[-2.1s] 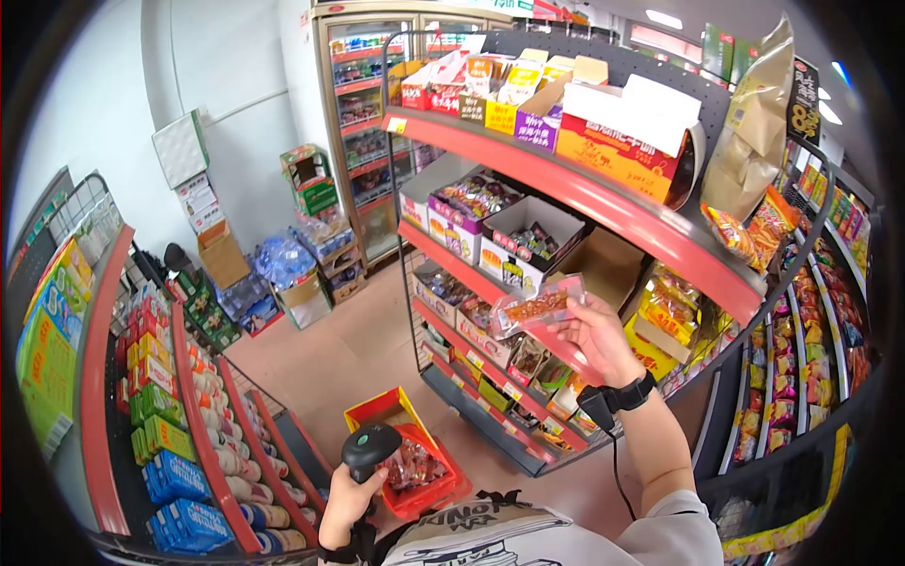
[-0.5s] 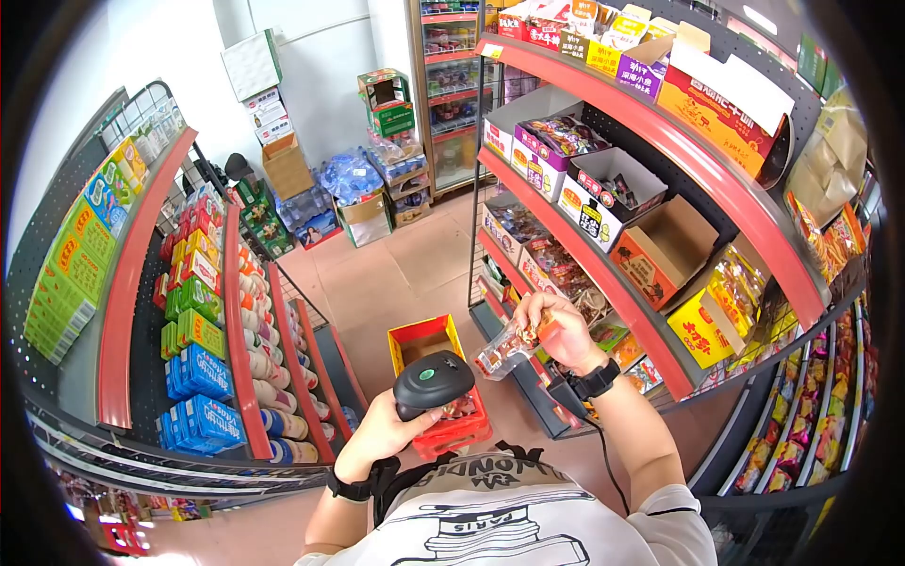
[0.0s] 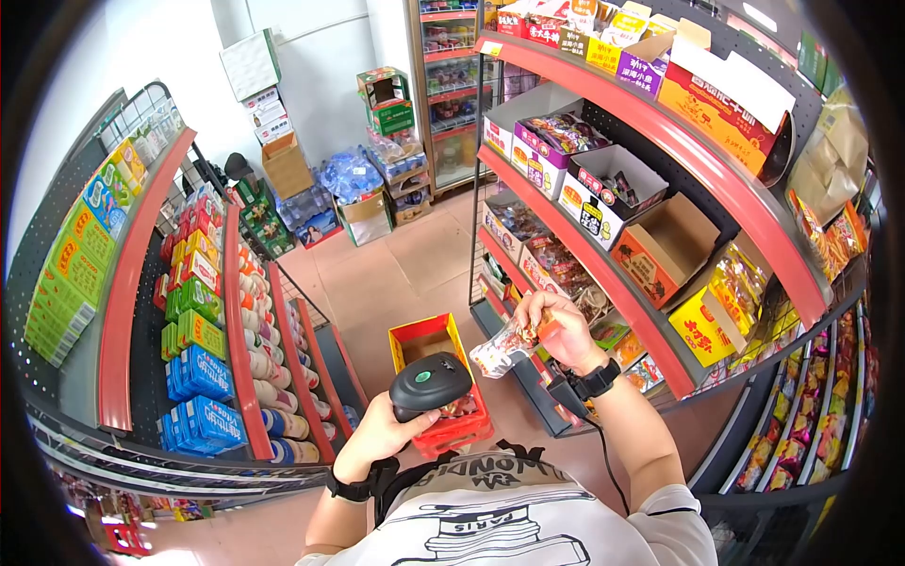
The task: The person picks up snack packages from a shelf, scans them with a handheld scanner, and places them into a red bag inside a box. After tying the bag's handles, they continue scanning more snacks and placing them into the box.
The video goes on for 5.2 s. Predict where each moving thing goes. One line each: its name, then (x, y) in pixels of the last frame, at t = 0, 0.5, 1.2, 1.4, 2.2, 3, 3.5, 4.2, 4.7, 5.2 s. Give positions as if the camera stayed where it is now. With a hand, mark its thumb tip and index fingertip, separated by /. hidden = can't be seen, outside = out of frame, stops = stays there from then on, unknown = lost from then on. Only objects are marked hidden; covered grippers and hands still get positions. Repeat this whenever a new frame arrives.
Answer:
black handheld barcode scanner: (428, 385) (414, 380) (373, 387) (392, 372) (410, 362) (399, 372) (408, 417) (392, 444) (357, 421) (367, 420)
clear and orange snack packet: (505, 348) (499, 344) (458, 394) hidden hidden hidden hidden hidden hidden hidden
left hand: (436, 418)/(435, 399) (426, 411)/(422, 399) (387, 414)/(383, 412) (403, 399)/(399, 399) (417, 395)/(411, 391) (412, 399)/(406, 394) (415, 440)/(407, 433) (395, 463)/(396, 456) (351, 443)/(372, 448) (361, 437)/(373, 441)
right hand: (544, 311)/(540, 323) (526, 324)/(519, 329) (474, 396)/(466, 384) (547, 316)/(547, 283) (633, 297)/(644, 268) (622, 303)/(628, 274) (569, 405)/(565, 396) (451, 466)/(454, 447) (412, 438)/(419, 430) (407, 414)/(409, 410)

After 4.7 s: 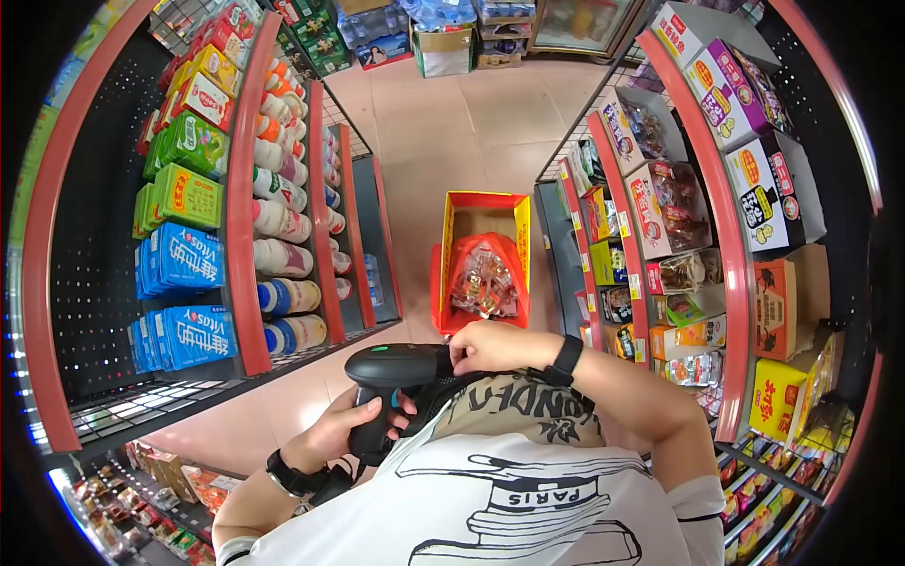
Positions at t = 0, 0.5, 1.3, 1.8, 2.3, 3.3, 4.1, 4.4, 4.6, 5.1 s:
black handheld barcode scanner: (394, 369) (407, 362) (426, 355) (427, 348) (419, 331) (420, 347) stops
left hand: (379, 400)/(403, 394) (394, 385)/(405, 379) (422, 379)/(399, 366) (422, 374)/(389, 365) (416, 354)/(385, 344) (399, 309)/(390, 322) (451, 334)/(439, 326) (448, 343)/(442, 340) (447, 338)/(444, 336) (447, 314)/(444, 300)
right hand: (455, 383)/(464, 369) (455, 341)/(459, 335) (446, 328)/(445, 328) (438, 320)/(440, 320) (434, 310)/(435, 312) (534, 296)/(533, 297) (464, 244)/(463, 246) (473, 248)/(477, 249) (475, 251)/(478, 252) (492, 241)/(500, 233)

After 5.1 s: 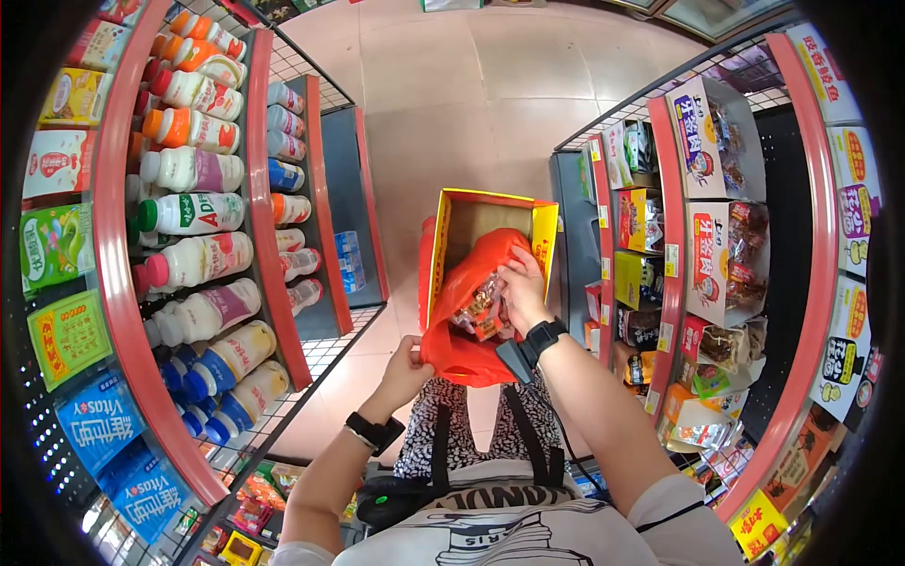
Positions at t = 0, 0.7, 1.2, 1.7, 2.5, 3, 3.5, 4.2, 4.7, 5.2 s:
red plastic bag of snacks: (477, 307) (479, 300) (481, 299) (481, 296) (495, 284) (505, 281) (497, 282) (486, 281) (480, 284) (478, 284)
left hand: (433, 367)/(430, 346) (436, 391)/(440, 381) (443, 365)/(442, 353) (448, 371)/(444, 354) (455, 367)/(456, 348) (481, 317)/(483, 298) (449, 266)/(451, 286) (449, 313)/(452, 316) (453, 307)/(452, 295) (456, 303)/(453, 298)
right hand: (500, 266)/(512, 251) (509, 251)/(514, 258) (507, 266)/(509, 276) (496, 283)/(499, 265) (449, 292)/(451, 295) (485, 327)/(486, 310) (487, 333)/(495, 332) (460, 301)/(460, 298) (459, 281)/(463, 281) (489, 271)/(490, 269)

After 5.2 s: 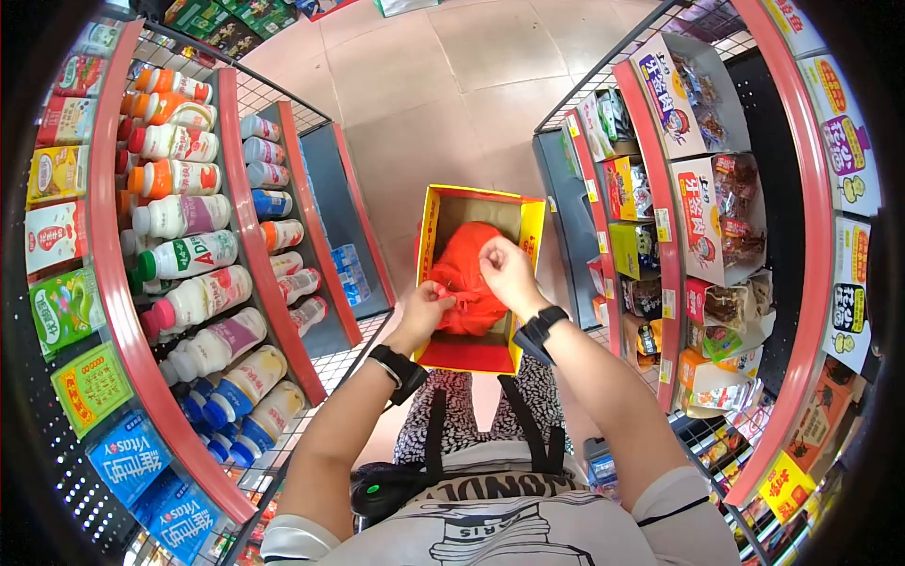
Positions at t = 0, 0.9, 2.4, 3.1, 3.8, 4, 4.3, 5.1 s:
black handheld barcode scanner: (385, 488) (385, 488) (385, 488) (415, 488) (268, 480) (345, 328) (421, 288) (455, 304)
left hand: (451, 300)/(447, 296) (424, 292)/(413, 286) (356, 481)/(368, 476) (416, 509)/(411, 491) (307, 486)/(300, 450) (371, 355)/(367, 341) (436, 307)/(440, 298) (461, 326)/(464, 322)
right hand: (478, 265)/(478, 263) (520, 297)/(520, 295) (587, 349)/(588, 341) (592, 347)/(593, 340) (570, 336)/(569, 330) (536, 304)/(531, 300) (485, 284)/(471, 276) (497, 248)/(494, 246)

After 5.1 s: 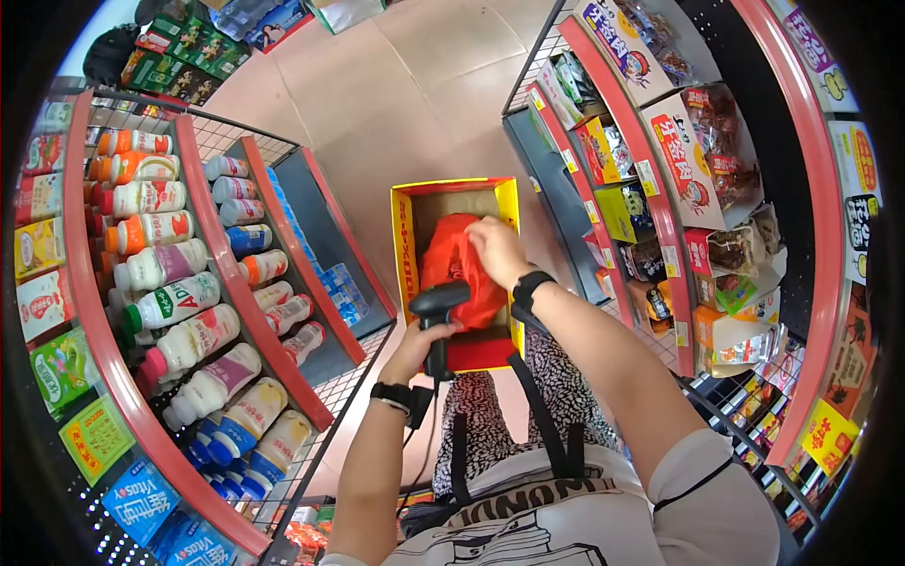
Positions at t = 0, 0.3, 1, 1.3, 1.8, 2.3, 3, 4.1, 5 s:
black handheld barcode scanner: (438, 304) (393, 347) (406, 394) (410, 407) (399, 394) (360, 363) (580, 395) (614, 518) (656, 544)
red plastic bag of snacks: (461, 269) (462, 279) stops
clear and orange snack packet: hidden hidden hidden hidden (462, 270) (466, 286) (774, 413) (783, 476) (762, 481)
left hand: (450, 326)/(454, 321) (416, 376)/(415, 362) (416, 421)/(414, 408) (417, 431)/(414, 422) (407, 423)/(404, 411) (382, 398)/(381, 366) (566, 501)/(609, 432) outside/(602, 547) outside/(648, 560)
right hand: (473, 238)/(470, 236) (499, 213)/(495, 206) (446, 272)/(446, 266) (450, 267)/(454, 263) (474, 282)/(471, 278) (478, 293)/(470, 284) (713, 452)/(774, 451) (807, 472)/(817, 443) (785, 477)/(790, 457)

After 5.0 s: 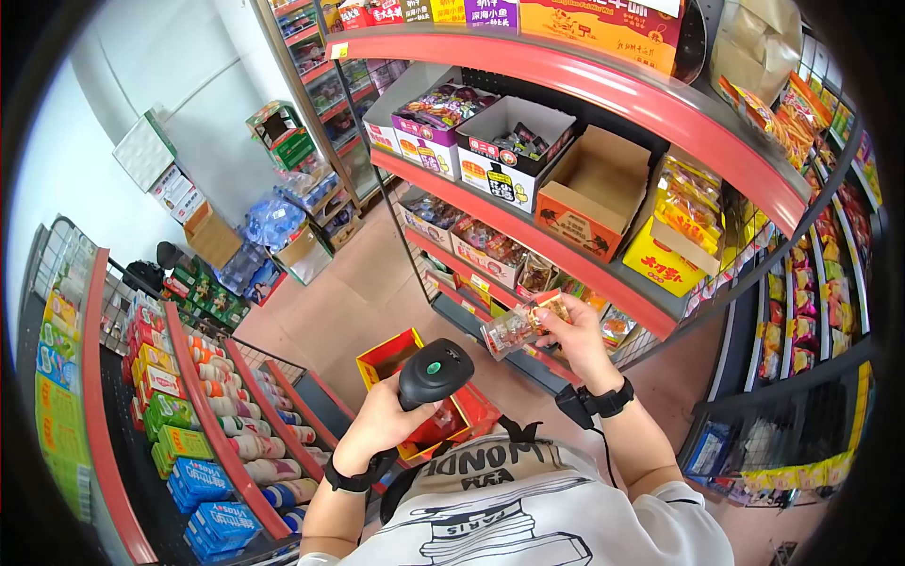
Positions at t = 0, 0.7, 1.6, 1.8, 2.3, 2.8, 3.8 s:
black handheld barcode scanner: (434, 374) (366, 405) (339, 400) (334, 405) (332, 440) (348, 453) (366, 363)
clear and orange snack packet: (522, 325) (617, 162) hidden hidden hidden hidden hidden
left hand: (438, 409)/(436, 383) (383, 426)/(377, 422) (350, 418)/(346, 416) (346, 424)/(342, 416) (345, 452)/(340, 450) (358, 462)/(353, 462) (373, 388)/(369, 374)
right hand: (542, 309)/(535, 301) (636, 168)/(642, 141) (590, 153)/(582, 127) (475, 255)/(470, 248) (434, 415)/(437, 414) (436, 412)/(443, 404) (454, 313)/(440, 308)

